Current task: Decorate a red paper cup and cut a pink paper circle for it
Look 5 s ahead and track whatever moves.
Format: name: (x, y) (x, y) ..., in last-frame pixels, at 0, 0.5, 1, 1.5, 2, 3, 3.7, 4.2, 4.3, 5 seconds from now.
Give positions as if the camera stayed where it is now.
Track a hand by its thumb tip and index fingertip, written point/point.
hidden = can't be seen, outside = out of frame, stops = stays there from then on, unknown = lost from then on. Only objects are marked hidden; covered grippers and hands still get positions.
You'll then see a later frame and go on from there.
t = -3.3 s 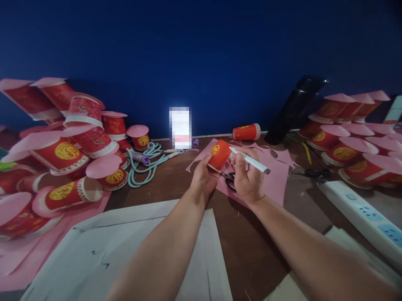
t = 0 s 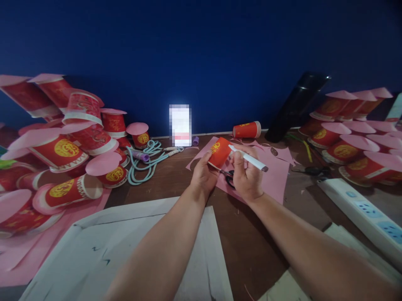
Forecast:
white marker pen: (249, 158) (247, 158) (248, 158) (247, 158) (248, 157) (249, 158) (243, 159) (244, 159) (246, 158) (239, 161)
right hand: (237, 154)/(232, 149) (235, 155)/(230, 149) (235, 154)/(231, 150) (235, 154)/(230, 149) (236, 154)/(231, 150) (237, 154)/(233, 148) (231, 157)/(227, 152) (232, 156)/(228, 151) (234, 156)/(229, 151) (228, 158)/(225, 152)

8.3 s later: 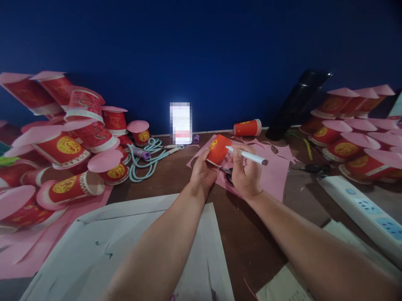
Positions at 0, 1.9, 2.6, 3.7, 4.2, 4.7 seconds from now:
red paper cup with gold emblem: (218, 150) (231, 152) (223, 142) (228, 145) (221, 141) (226, 145)
left hand: (210, 148)/(211, 145) (223, 149)/(227, 146) (224, 150)/(224, 148) (222, 150)/(226, 148) (225, 148)/(224, 146) (217, 148)/(222, 147)

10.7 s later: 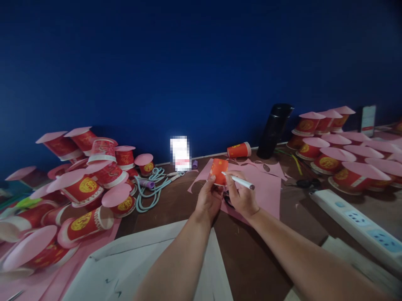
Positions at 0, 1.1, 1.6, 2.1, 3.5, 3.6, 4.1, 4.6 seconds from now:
right hand: (228, 178)/(225, 175) (229, 176)/(226, 172) (231, 176)/(227, 170) (233, 172)/(231, 165) (227, 180)/(225, 174) stops

